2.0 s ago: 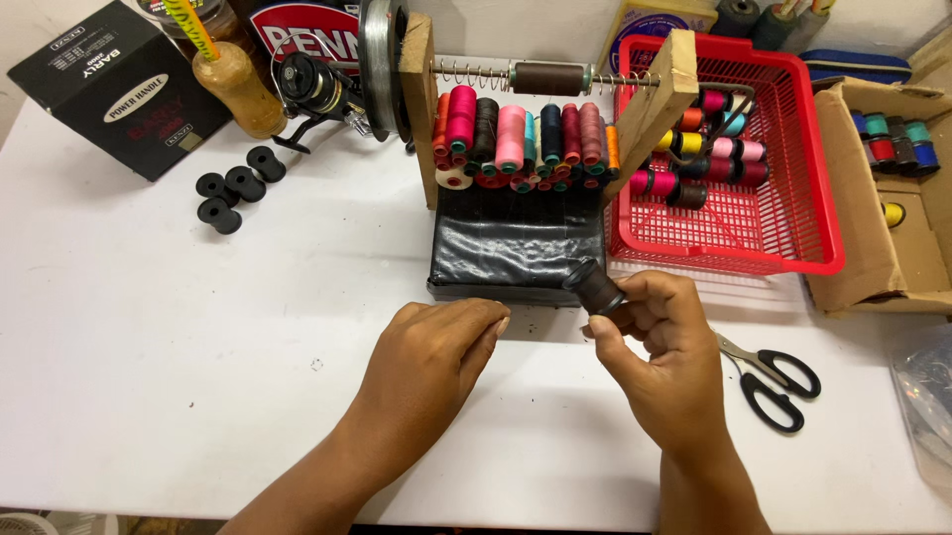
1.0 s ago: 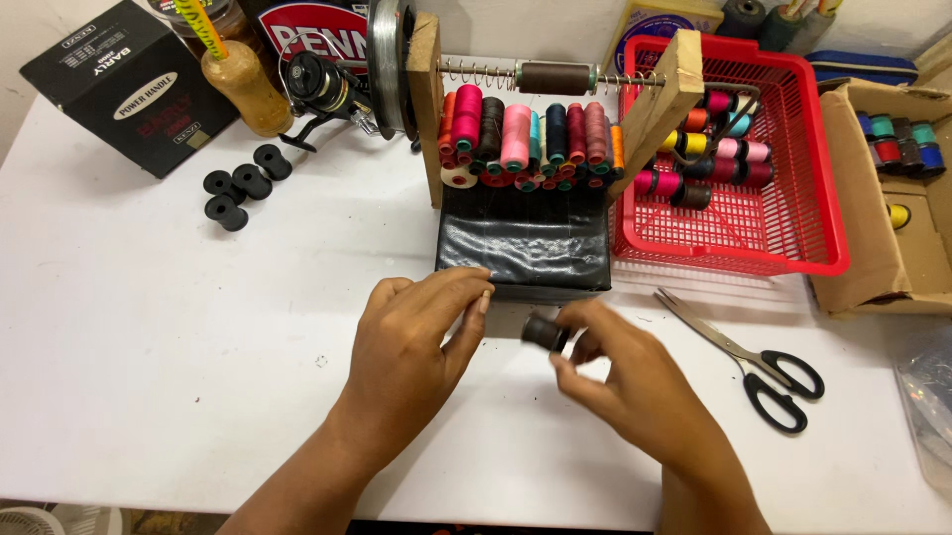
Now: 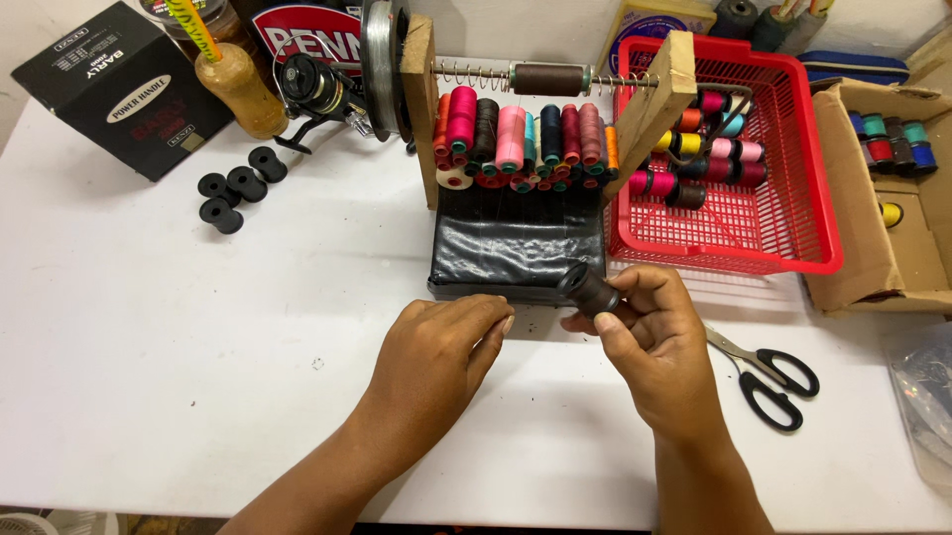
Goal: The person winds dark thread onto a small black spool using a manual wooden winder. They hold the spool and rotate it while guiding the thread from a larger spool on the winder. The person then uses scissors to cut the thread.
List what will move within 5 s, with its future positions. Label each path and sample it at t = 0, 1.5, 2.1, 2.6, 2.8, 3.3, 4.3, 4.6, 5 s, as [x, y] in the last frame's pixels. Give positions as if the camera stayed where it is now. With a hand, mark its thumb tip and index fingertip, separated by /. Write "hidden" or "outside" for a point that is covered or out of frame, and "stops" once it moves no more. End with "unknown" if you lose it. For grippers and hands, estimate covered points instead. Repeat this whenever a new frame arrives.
small black spool with dark brown thread: [591, 291] [601, 272] [582, 298] [524, 354] [564, 299] [594, 277] [553, 316] [587, 284] [613, 279]
left hand: [502, 319]/[508, 324] [500, 322]/[502, 329] [501, 317]/[500, 326] [466, 291]/[476, 279] [476, 303]/[483, 292] [494, 318]/[495, 329] [475, 300]/[482, 294] [460, 309]/[470, 282] [388, 277]/[403, 245]
right hand: [603, 318]/[614, 289] [610, 296]/[618, 258] [603, 318]/[603, 289] [536, 377]/[534, 357] [566, 328]/[576, 295] [598, 309]/[618, 278] [557, 347]/[565, 316] [589, 315]/[611, 285] [614, 317]/[646, 279]

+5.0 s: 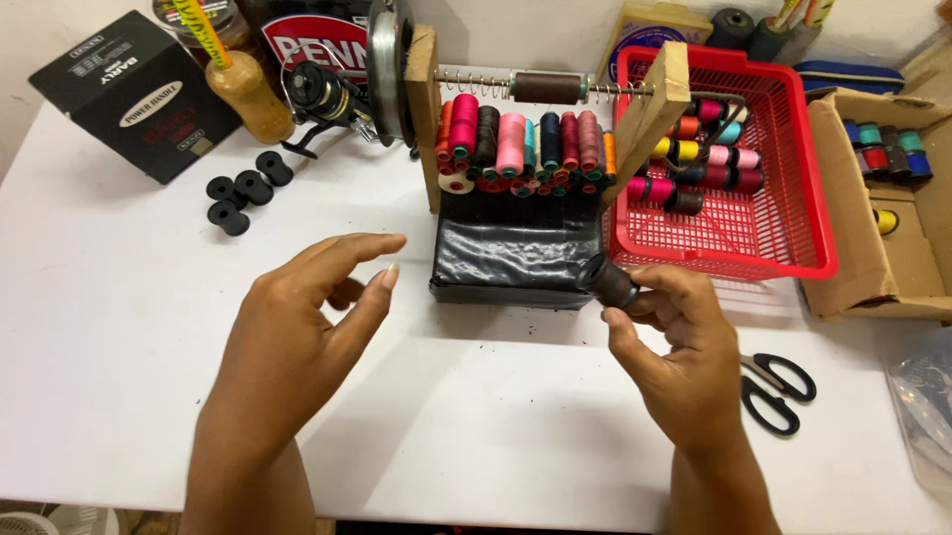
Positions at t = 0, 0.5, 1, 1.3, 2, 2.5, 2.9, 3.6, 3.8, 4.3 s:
small black spool with dark brown thread: [608, 282] [671, 208] [682, 156] [660, 176] [582, 259] [563, 282] [592, 237] [666, 180] [665, 185] [602, 287]
left hand: [389, 280]/[404, 248] [632, 192]/[657, 194] [598, 210]/[599, 228] [584, 212]/[584, 223] [532, 198]/[529, 208] [514, 167]/[511, 179] [523, 192]/[522, 197] [561, 261]/[548, 274] [562, 256]/[551, 272] [553, 229]/[546, 235]
right hand: [609, 320]/[640, 282] [674, 252]/[711, 204] [683, 190]/[718, 148] [684, 203]/[697, 163] [597, 298]/[602, 260] [583, 311]/[573, 279] [604, 281]/[602, 242] [673, 216]/[696, 175] [689, 210]/[701, 177] [632, 318]/[626, 272]

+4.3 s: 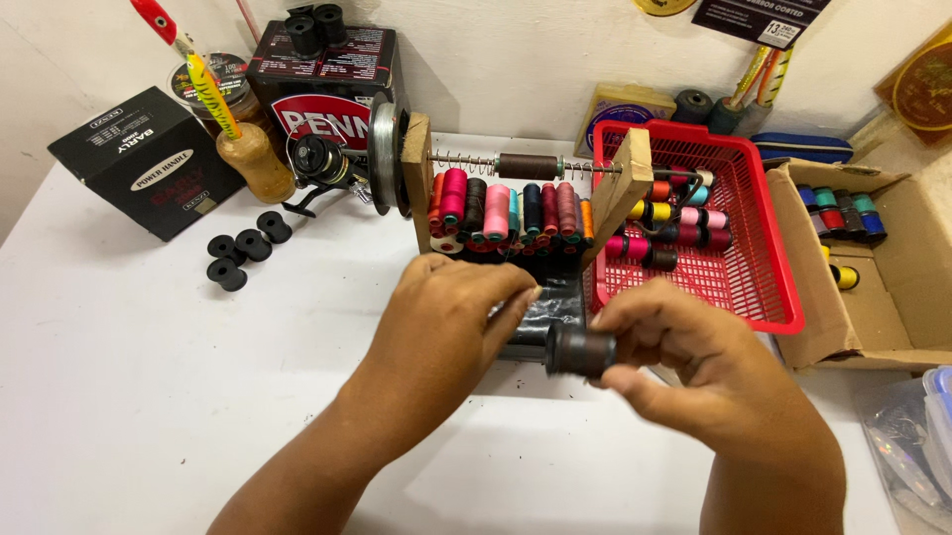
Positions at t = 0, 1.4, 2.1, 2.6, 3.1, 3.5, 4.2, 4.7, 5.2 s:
small black spool with dark brown thread: [580, 351] [632, 270] [565, 360] [628, 257] [645, 255] [615, 306] [591, 294] [632, 255] [629, 272]
left hand: [535, 298]/[530, 302] [540, 319]/[530, 329] [499, 263]/[505, 260] [515, 321]/[505, 331] [518, 321]/[502, 344] [521, 308]/[509, 328] [502, 295]/[506, 297] [508, 326]/[493, 353] [509, 314]/[496, 339]
right hand: [608, 381]/[602, 337] [656, 296]/[661, 262] [585, 391]/[584, 357] [632, 293]/[653, 260] [654, 291]/[681, 258] [643, 337]/[649, 294] [595, 333]/[603, 293] [634, 291]/[658, 255] [648, 305]/[664, 270]

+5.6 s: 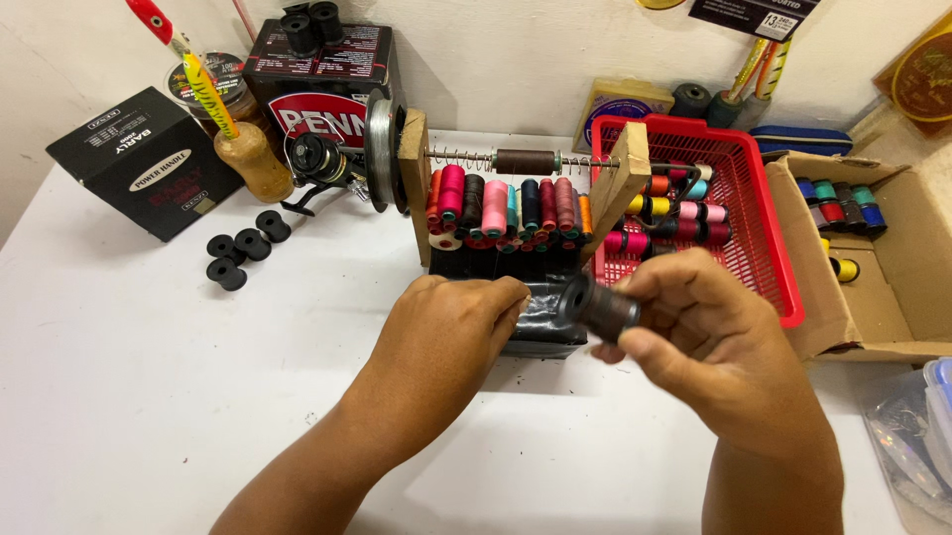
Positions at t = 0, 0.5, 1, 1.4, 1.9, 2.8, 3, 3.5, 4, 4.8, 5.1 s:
small black spool with dark brown thread: [599, 309] [575, 296] [606, 260] [658, 231] [631, 284] [598, 266] [608, 259] [612, 265] [580, 327] [595, 269] [603, 262]
left hand: [519, 302]/[504, 321] [526, 301]/[520, 307] [504, 308]/[488, 332] [496, 310]/[478, 338] [496, 298]/[484, 324] [506, 317]/[501, 332] [513, 317]/[504, 333] [521, 306]/[505, 327] [519, 308]/[515, 319] [524, 309]/[524, 307] [534, 311]/[538, 305]
right hand: [631, 343]/[632, 294] [580, 335]/[586, 298] [613, 295]/[626, 261] [663, 271]/[696, 234] [658, 317]/[664, 276] [608, 303]/[615, 264] [615, 293]/[631, 259] [632, 299]/[647, 263] [614, 356]/[607, 313] [604, 308]/[616, 270] [612, 300]/[631, 262]

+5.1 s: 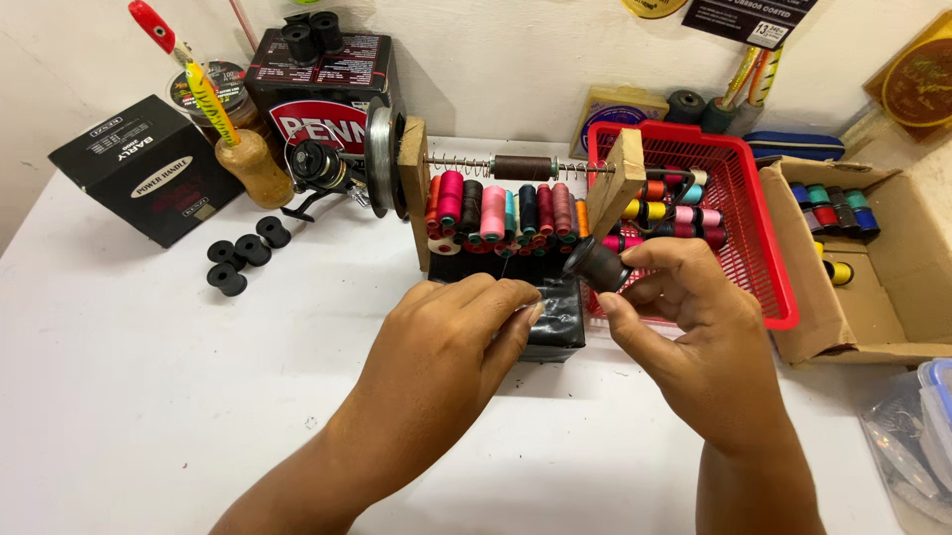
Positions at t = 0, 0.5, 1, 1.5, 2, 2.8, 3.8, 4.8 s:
small black spool with dark brown thread: [598, 266] [586, 276] [568, 281] [570, 291] [573, 277] [587, 268] [590, 278] [584, 284]
left hand: [530, 314]/[534, 309] [552, 312]/[549, 271] [549, 297]/[552, 259] [551, 305]/[553, 274] [549, 297]/[556, 265] [553, 299]/[563, 257] [560, 302]/[570, 271] [561, 298]/[564, 272]
right hand: [607, 304]/[625, 266] [616, 295]/[613, 270] [591, 319]/[609, 249] [567, 324]/[562, 268] [577, 314]/[578, 247] [591, 300]/[600, 226] [572, 305]/[579, 259] [567, 314]/[581, 253]

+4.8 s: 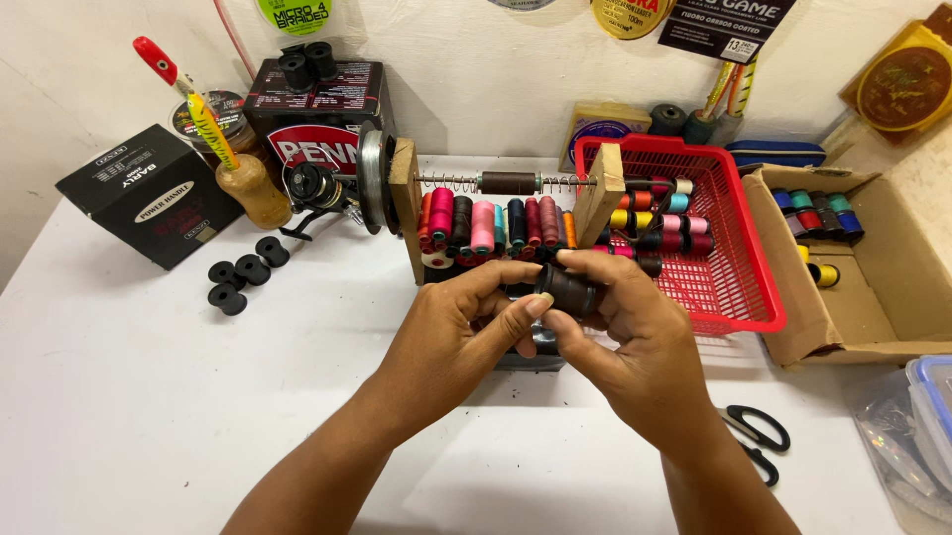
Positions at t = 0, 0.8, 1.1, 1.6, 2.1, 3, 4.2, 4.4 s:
left hand: [544, 304]/[548, 281] [545, 305]/[550, 289] [546, 305]/[547, 290] [540, 297]/[541, 298] [537, 295]/[537, 299] [526, 284]/[539, 301] [535, 298]/[537, 285] [538, 303]/[541, 277]

